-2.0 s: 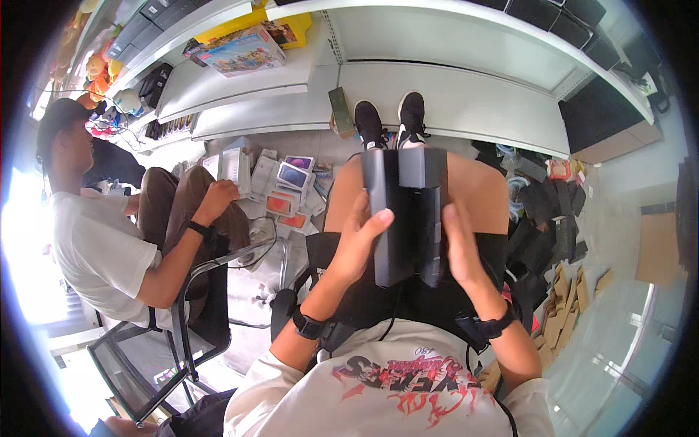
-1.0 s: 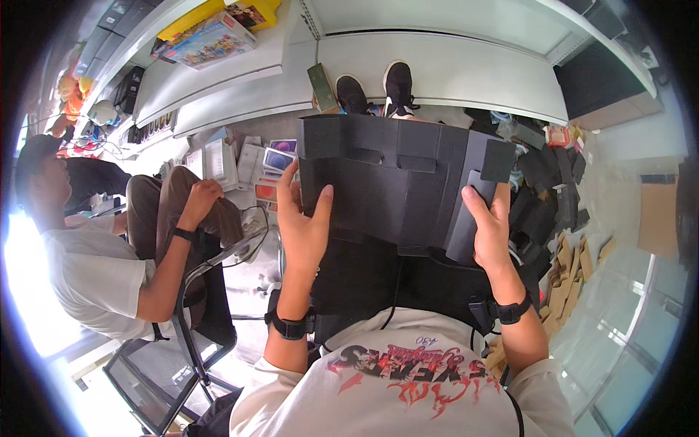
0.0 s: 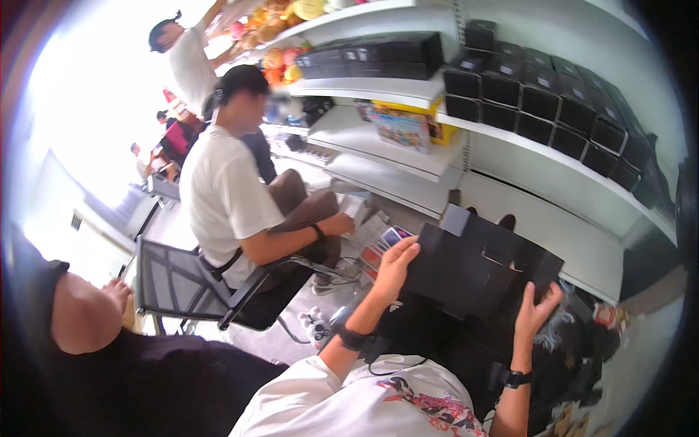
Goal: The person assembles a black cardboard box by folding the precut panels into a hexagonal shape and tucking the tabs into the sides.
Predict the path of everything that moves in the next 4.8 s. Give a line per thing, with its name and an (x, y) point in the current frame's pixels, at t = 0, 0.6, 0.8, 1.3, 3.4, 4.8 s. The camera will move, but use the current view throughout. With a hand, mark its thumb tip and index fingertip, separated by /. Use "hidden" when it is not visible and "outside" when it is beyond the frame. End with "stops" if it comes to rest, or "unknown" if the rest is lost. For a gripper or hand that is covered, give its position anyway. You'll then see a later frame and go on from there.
black cardboard box blank: (481, 270) (488, 275) (492, 272) (503, 272) (483, 287) (475, 285)
left hand: (418, 246)/(426, 240) (449, 257)/(457, 247) (458, 254)/(463, 240) (468, 249)/(478, 252) (470, 302)/(462, 260) (461, 270)/(459, 242)
right hand: (533, 286)/(548, 282) (541, 289)/(539, 275) (546, 284)/(534, 269) (547, 291)/(534, 282) (500, 296)/(507, 287) (493, 298)/(500, 306)

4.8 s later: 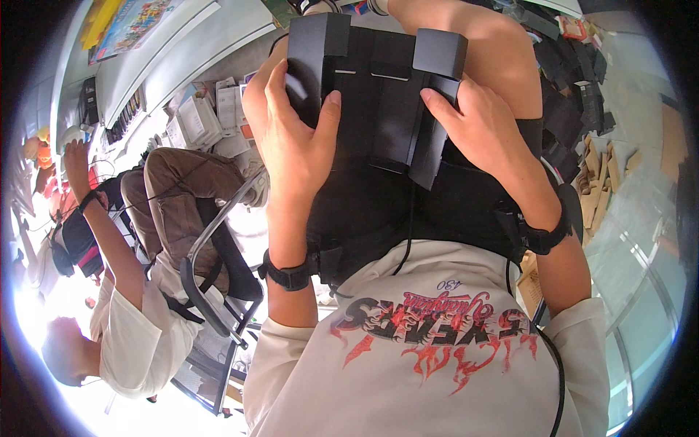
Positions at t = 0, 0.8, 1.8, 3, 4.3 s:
black cardboard box blank: (377, 98) (395, 108) (378, 98) (377, 103) (375, 105)
left hand: (330, 95)/(283, 62) (354, 106)/(300, 70) (337, 95)/(291, 64) unknown
right hand: (427, 96)/(448, 95) (447, 107)/(463, 102) (429, 96)/(449, 93) (427, 101)/(451, 102) (423, 103)/(447, 103)

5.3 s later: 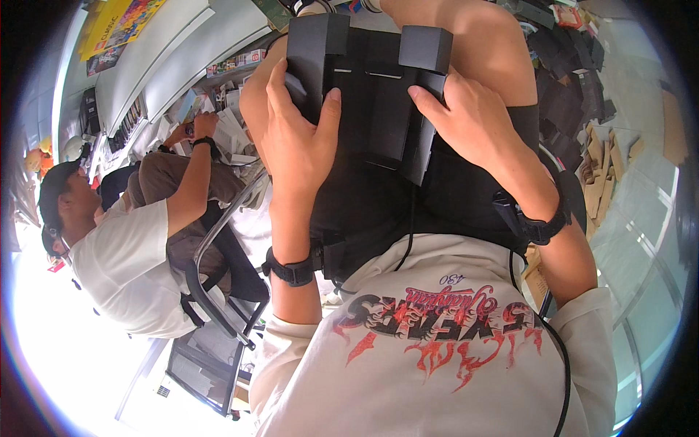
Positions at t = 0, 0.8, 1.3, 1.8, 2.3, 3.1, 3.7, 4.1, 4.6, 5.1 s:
black cardboard box blank: (369, 94) (365, 88) (364, 85) (376, 101) (389, 81) (370, 77) stops
left hand: (333, 93)/(284, 63) (331, 88)/(282, 59) (322, 81)/(277, 56) (364, 104)/(319, 60) (372, 107)/(327, 52) (396, 134)/(348, 107) stops
right hand: (416, 91)/(442, 91) (412, 86)/(441, 88) (410, 84)/(437, 85) (410, 88)/(437, 87) (414, 76)/(419, 54) (387, 118)/(408, 74) (387, 119)/(413, 80) (389, 117)/(416, 80) unknown

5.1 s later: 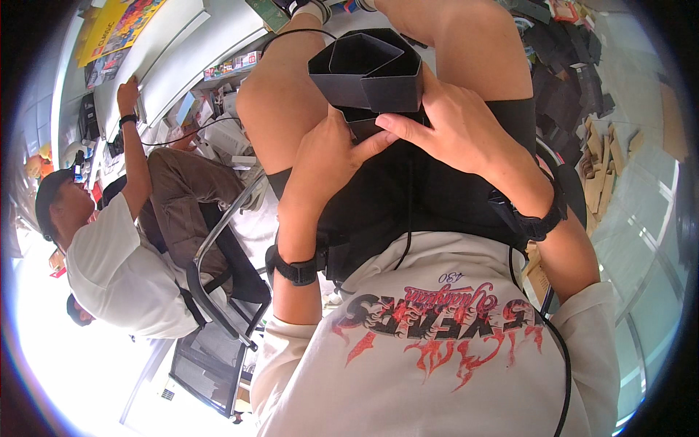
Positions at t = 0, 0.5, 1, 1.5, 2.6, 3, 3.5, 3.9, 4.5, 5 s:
left hand: (394, 136)/(344, 112) (394, 137)/(346, 109) (392, 135)/(345, 126) (391, 135)/(354, 136) (392, 138)/(353, 134) (393, 138)/(354, 130) (390, 138)/(350, 130) (394, 137)/(356, 134) (387, 137)/(340, 133) (393, 137)/(348, 133)

